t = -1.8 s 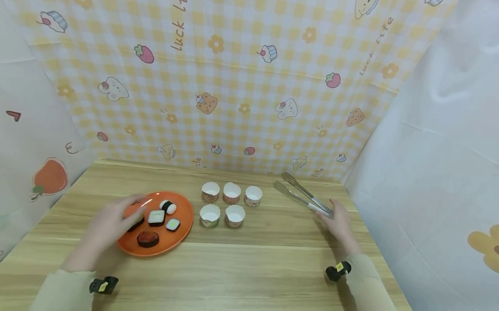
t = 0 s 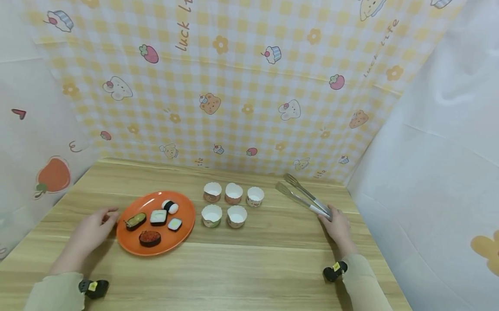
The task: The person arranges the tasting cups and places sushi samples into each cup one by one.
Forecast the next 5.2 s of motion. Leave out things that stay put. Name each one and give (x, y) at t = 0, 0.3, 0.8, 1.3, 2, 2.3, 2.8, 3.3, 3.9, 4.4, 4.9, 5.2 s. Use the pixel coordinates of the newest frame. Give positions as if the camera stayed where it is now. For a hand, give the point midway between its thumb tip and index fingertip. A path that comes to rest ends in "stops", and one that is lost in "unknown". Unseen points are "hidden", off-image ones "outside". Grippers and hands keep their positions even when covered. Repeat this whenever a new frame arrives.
metal tongs with white grips: (306, 197) (306, 197) (306, 198) (307, 199) (307, 199) (308, 199) (306, 199) (303, 196) (300, 192) (296, 192) (290, 192) (286, 193)
left hand: (113, 211) (116, 213) (117, 217) (118, 221) stops
right hand: (323, 210) (322, 211) (320, 214) (320, 215) (321, 216) (322, 216) (321, 215) (319, 212) (317, 210) (313, 211) (307, 211) (304, 212)

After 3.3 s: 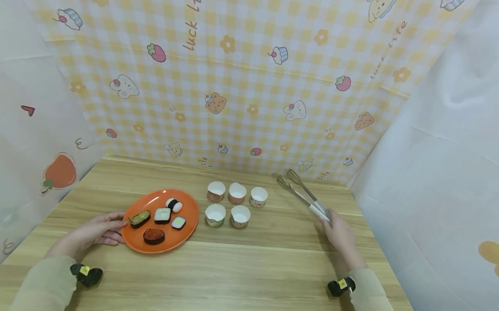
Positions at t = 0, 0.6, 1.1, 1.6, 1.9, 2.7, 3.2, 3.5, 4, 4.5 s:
metal tongs with white grips: (307, 197) (304, 193) (300, 193) (294, 193) (290, 194) (274, 197) (257, 205) (247, 210) (235, 218) (227, 222)
right hand: (322, 214) (321, 212) (317, 212) (310, 213) (308, 213) (294, 215) (279, 221) (272, 225) (261, 232) (253, 234)

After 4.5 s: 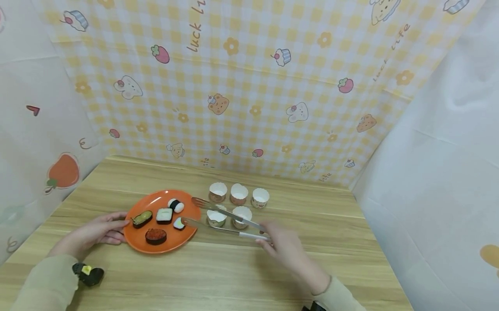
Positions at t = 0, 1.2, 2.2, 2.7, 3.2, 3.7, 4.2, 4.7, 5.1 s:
metal tongs with white grips: (229, 223) (217, 230) (214, 230) (213, 230) (213, 230) (213, 230) (214, 229) (215, 226) (217, 224)
small square sushi roll with green center: (179, 224) (179, 224) (179, 224) (180, 223) (181, 223) (181, 223) (181, 221) (182, 218) (184, 214)
right hand: (254, 235) (240, 241) (236, 240) (234, 241) (233, 242) (233, 242) (234, 241) (235, 239) (238, 237)

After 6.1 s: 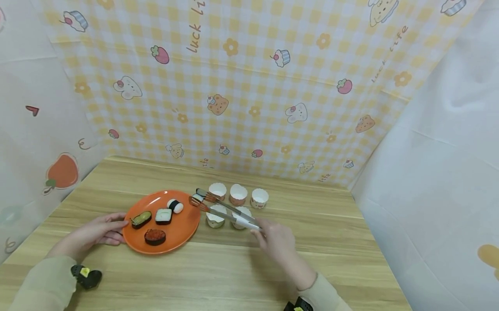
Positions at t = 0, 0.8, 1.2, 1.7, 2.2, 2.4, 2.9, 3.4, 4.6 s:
metal tongs with white grips: (229, 212) (236, 203) (240, 200) (242, 199) (242, 199) (242, 199) (243, 199) (243, 200) (238, 204)
small square sushi roll with green center: (198, 197) (209, 188) (215, 185) (217, 185) (218, 186) (218, 187) (217, 192) stops
right hand: (249, 228) (257, 220) (259, 217) (260, 216) (260, 217) (260, 217) (260, 218) (261, 217) (259, 221)

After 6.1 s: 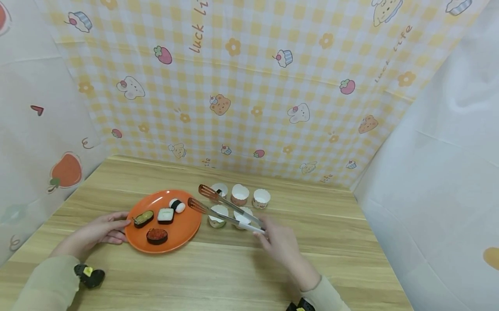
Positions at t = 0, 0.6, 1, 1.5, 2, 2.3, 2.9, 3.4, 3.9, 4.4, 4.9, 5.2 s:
metal tongs with white grips: (231, 212) (224, 217) (220, 223) (212, 232) (207, 237) (205, 238) (203, 239) stops
right hand: (253, 227) (248, 233) (244, 236) (238, 244) (233, 248) (232, 248) (228, 247) stops

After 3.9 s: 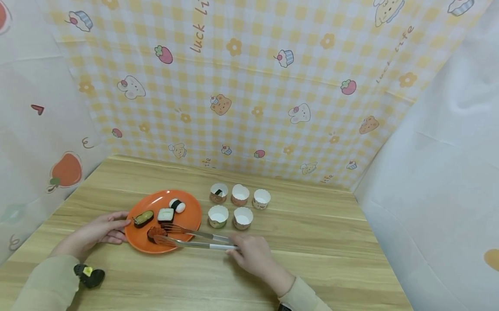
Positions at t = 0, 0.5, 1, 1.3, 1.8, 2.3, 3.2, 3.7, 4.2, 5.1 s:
metal tongs with white grips: (199, 238) (198, 238) (199, 239) (200, 237) (203, 235) (208, 232) (220, 226) (226, 222) (232, 219) (242, 216)
red roe sushi wrapped in seaweed: (157, 235) (157, 235) (157, 233) (157, 232) (161, 229) (166, 225) (178, 215) (186, 210) (193, 207) (206, 199)
right hand: (223, 247) (222, 247) (224, 246) (225, 246) (228, 245) (233, 244) (243, 239) (249, 236) (254, 235) (265, 232)

